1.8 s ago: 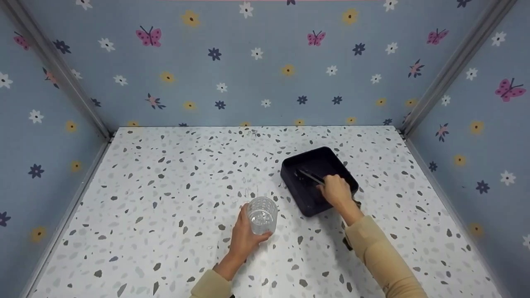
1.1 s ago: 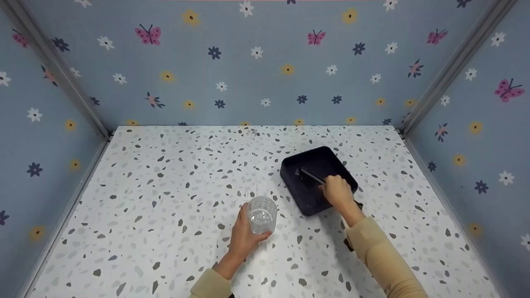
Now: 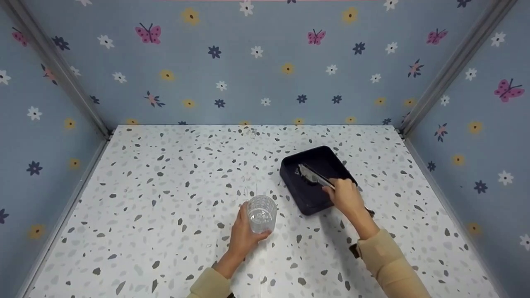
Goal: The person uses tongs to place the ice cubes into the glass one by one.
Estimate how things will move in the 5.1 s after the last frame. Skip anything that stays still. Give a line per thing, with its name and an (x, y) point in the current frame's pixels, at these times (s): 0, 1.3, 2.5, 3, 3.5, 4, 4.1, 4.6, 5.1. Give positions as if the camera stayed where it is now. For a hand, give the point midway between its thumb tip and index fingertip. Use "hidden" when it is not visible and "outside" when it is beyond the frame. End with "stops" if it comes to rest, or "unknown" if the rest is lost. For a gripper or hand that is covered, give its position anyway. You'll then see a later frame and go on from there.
metal tongs: (330, 185) (316, 200) (306, 213) (311, 211) (315, 205) (321, 196) (322, 194) (326, 186) (326, 182)
clear ice cube: (301, 168) (280, 181) hidden hidden hidden hidden hidden hidden hidden
right hand: (319, 181) (306, 199) (294, 208) (298, 204) (305, 197) (311, 188) (312, 186) (317, 179) (317, 174)

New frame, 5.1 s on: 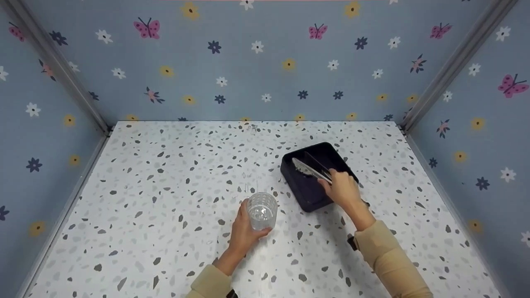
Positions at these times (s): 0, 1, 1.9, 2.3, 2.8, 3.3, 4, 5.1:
metal tongs: (327, 179) (323, 178) (322, 177) (322, 177) (323, 177) (325, 178) (324, 178) (313, 195)
clear ice cube: hidden hidden hidden hidden hidden (300, 162) (297, 158) (272, 170)
right hand: (318, 171) (313, 172) (312, 173) (312, 173) (314, 173) (316, 173) (314, 175) (299, 191)

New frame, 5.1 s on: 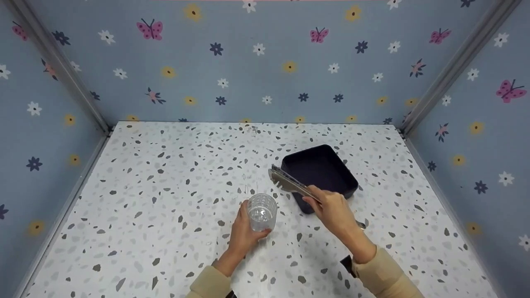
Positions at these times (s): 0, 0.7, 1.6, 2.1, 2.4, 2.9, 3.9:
metal tongs: (313, 197) (305, 208) (306, 212) (312, 220) (316, 225) (323, 233) (341, 243)
clear ice cube: (273, 171) (263, 185) hidden hidden hidden hidden hidden
right hand: (300, 192) (293, 202) (295, 206) (300, 213) (306, 219) (313, 228) (332, 237)

